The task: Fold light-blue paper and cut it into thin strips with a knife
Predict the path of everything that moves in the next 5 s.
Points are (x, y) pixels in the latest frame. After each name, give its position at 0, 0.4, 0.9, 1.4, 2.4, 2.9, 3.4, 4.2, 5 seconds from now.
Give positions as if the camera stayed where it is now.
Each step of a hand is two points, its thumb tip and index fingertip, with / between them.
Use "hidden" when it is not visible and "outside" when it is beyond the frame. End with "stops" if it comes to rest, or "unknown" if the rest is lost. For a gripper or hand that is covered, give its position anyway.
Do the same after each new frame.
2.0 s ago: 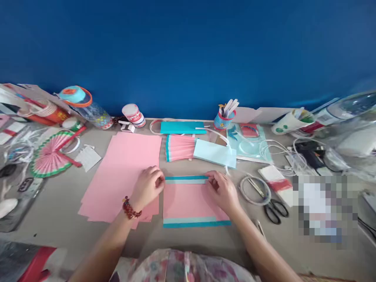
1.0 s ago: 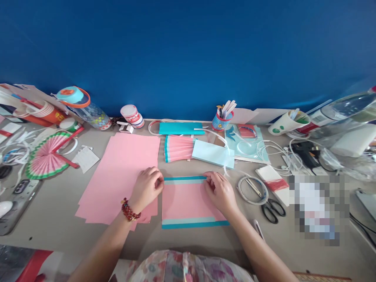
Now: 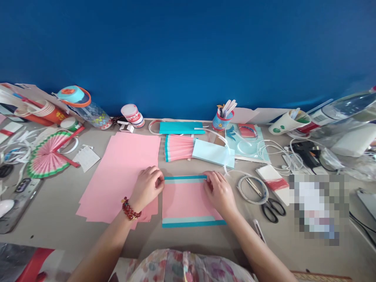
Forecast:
light-blue folded paper: (214, 154) (214, 154) (214, 154) (214, 154) (214, 154) (219, 155) (208, 153) (173, 154) (189, 212)
pink sheet with teal borders: (192, 201) (192, 201) (192, 201) (192, 201) (192, 201) (192, 201) (192, 201) (188, 177) (191, 176)
thin white paper strip: (215, 134) (215, 134) (215, 134) (215, 134) (215, 134) (215, 134) (215, 134) (203, 140) (200, 137)
left hand: (160, 180)/(162, 182) (157, 180)/(162, 178) (175, 217)/(177, 188) (201, 218)/(206, 185) (217, 181)/(212, 177) (215, 164)/(214, 160) (200, 159)/(200, 162) (157, 181)/(162, 171) (203, 245)/(201, 226)
right hand: (209, 181)/(203, 176) (209, 181)/(204, 175) (212, 181)/(204, 175) (210, 182)/(208, 176) (258, 168)/(253, 166) (242, 161)/(234, 158) (247, 178)/(242, 174) (206, 206)/(201, 186) (218, 253)/(211, 246)

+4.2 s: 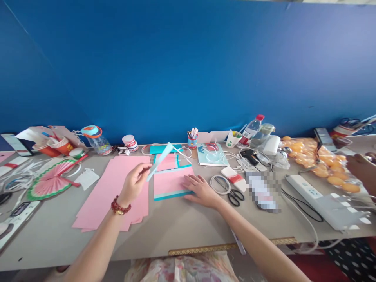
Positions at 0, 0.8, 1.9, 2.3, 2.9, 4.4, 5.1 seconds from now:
light-blue folded paper: (160, 161) (173, 203) (182, 206) (182, 215) (183, 216) (205, 204) (206, 199)
left hand: (150, 171)/(152, 168) (181, 214)/(181, 206) (169, 211)/(174, 210) (172, 226)/(176, 225) (171, 221)/(175, 221) (183, 196)/(185, 190) (188, 204)/(191, 193)
right hand: (186, 198)/(182, 185) (193, 220)/(187, 214) (204, 216)/(198, 215) (191, 231)/(187, 226) (191, 225)/(187, 225) (198, 189)/(195, 190) (199, 187)/(196, 186)

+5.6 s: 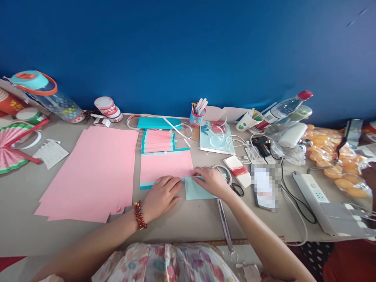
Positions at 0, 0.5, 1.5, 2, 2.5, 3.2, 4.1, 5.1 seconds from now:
light-blue folded paper: (200, 188) (190, 211) (165, 208) (165, 209) (159, 207) stops
left hand: (180, 197)/(184, 185) (179, 199)/(180, 193) (151, 215)/(158, 213) (156, 220)/(158, 217) (149, 212)/(147, 214) (147, 212)/(146, 212) (146, 213)/(145, 214) (147, 216)/(158, 214)
right hand: (195, 177)/(192, 175) (189, 198)/(184, 194) (184, 216)/(178, 216) (172, 220)/(171, 219) (170, 212)/(172, 213) stops

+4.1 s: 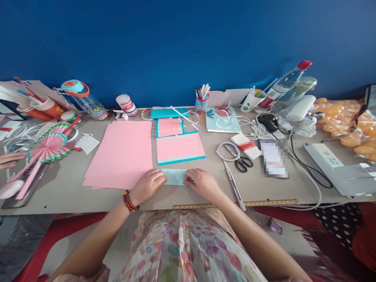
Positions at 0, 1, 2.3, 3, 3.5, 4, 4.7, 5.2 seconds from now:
light-blue folded paper: (174, 177) (176, 177) (178, 176) (181, 177) (181, 176) (182, 177) (182, 176) (181, 174)
left hand: (166, 181)/(165, 183) (167, 183)/(176, 182) (174, 194)/(179, 182) (178, 198)/(182, 185) (178, 199)/(183, 185) (182, 203)/(185, 184) (183, 207)/(185, 185) (174, 205)/(176, 180)

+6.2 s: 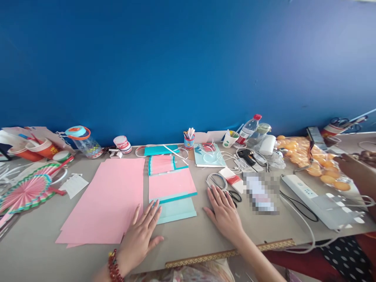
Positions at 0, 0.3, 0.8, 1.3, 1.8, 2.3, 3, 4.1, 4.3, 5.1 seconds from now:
black-handled scissors: (233, 195) (226, 182) (224, 186) stops
white tape ring: (217, 182) (214, 172) stops
left hand: (163, 234)/(163, 209) (163, 234)/(165, 208) (155, 222)/(156, 219) (160, 224)/(159, 222) (166, 226)/(165, 213) (171, 213)/(174, 211) (169, 226)/(170, 225) (164, 216)/(160, 221) stops
right hand: (207, 206)/(209, 189) (201, 189)/(203, 175) (185, 221)/(183, 214) (186, 219)/(183, 215) (182, 215)/(184, 220) (187, 213)/(180, 209) (190, 227)/(187, 227) (182, 214)/(184, 215) stops

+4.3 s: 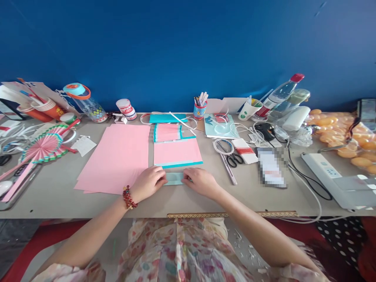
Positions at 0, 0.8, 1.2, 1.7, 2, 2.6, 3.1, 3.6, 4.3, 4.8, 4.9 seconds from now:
light-blue folded paper: (175, 179) (174, 179) (174, 178) (174, 179) (177, 178) (185, 178) stops
left hand: (168, 179)/(164, 182) (168, 180)/(163, 183) (168, 180)/(163, 183) (167, 180)/(164, 183) (172, 187)/(176, 186) (172, 186)/(179, 185) (174, 187)/(180, 185) (173, 187)/(181, 185) (172, 187)/(181, 185) (176, 194)/(183, 184) (176, 194)/(183, 185)
right hand: (185, 179)/(186, 180) (185, 179)/(186, 180) (185, 179)/(186, 180) (185, 179)/(186, 181) (184, 179)/(186, 180) (201, 179)/(199, 180) (202, 180)/(200, 180) (202, 180)/(201, 182) (202, 180)/(201, 182) (199, 185)/(196, 174) (191, 196)/(189, 177)

